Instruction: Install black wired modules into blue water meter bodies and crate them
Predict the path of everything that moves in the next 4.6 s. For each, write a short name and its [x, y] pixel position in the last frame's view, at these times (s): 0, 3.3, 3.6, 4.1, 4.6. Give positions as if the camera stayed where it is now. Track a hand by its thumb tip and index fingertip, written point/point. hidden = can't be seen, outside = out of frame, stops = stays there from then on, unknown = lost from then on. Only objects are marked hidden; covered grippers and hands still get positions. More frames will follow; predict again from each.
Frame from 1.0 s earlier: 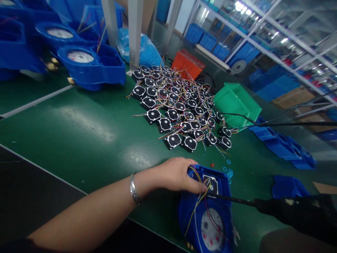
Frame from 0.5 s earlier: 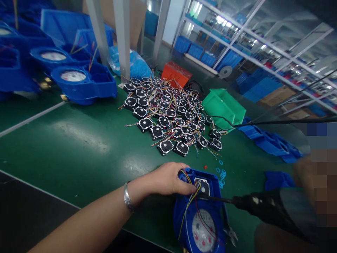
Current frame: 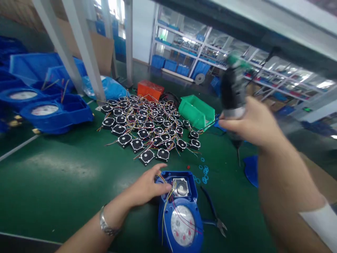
electric screwdriver: [233, 98] [221, 155] stops
blue water meter body: [180, 211] [294, 199] stops
blue water meter body: hidden [156, 208] [177, 208] [186, 209] [186, 209]
black wired module: hidden [194, 143] [194, 142] [205, 140] [194, 171]
left hand: [171, 186]/[167, 166] [150, 209]/[133, 186] [168, 205]/[149, 185] [165, 183]/[151, 161] [176, 181]/[173, 186]
right hand: [220, 121]/[228, 107] [194, 148]/[197, 144] [194, 148]/[197, 144] [201, 147]/[206, 140] [199, 179]/[196, 168]

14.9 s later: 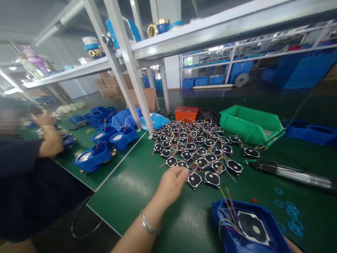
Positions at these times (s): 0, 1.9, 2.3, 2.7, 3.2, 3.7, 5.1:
blue water meter body: [95, 158] [199, 249] outside outside outside outside outside
black wired module: [212, 179] [212, 179] [212, 179] [212, 179] [211, 179] [231, 196] [263, 215]
left hand: [184, 168]/[182, 171] [192, 252]/[172, 216] outside/[201, 221] outside/[203, 226] outside/[201, 215] [239, 232]/[246, 219] [234, 231]/[238, 246]

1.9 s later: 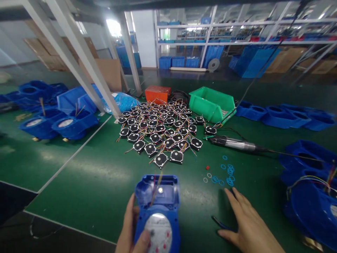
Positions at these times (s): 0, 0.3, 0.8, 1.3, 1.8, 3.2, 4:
blue water meter body: [157, 216] [193, 221] [193, 222] [195, 223] stops
black wired module: [176, 156] [176, 156] [176, 156] [176, 155] [190, 167] [205, 179] [196, 197]
left hand: [149, 222]/[136, 195] [175, 223]/[163, 193] [180, 231]/[164, 196] [184, 229]/[161, 189] [190, 195]/[196, 183] [181, 198]/[183, 209] [175, 219]/[179, 219]
right hand: [222, 229]/[224, 191] [219, 219]/[222, 191] [217, 213]/[215, 186] [177, 161]/[174, 149] [190, 168]/[188, 162] [207, 191]/[203, 177] [202, 207]/[192, 197]

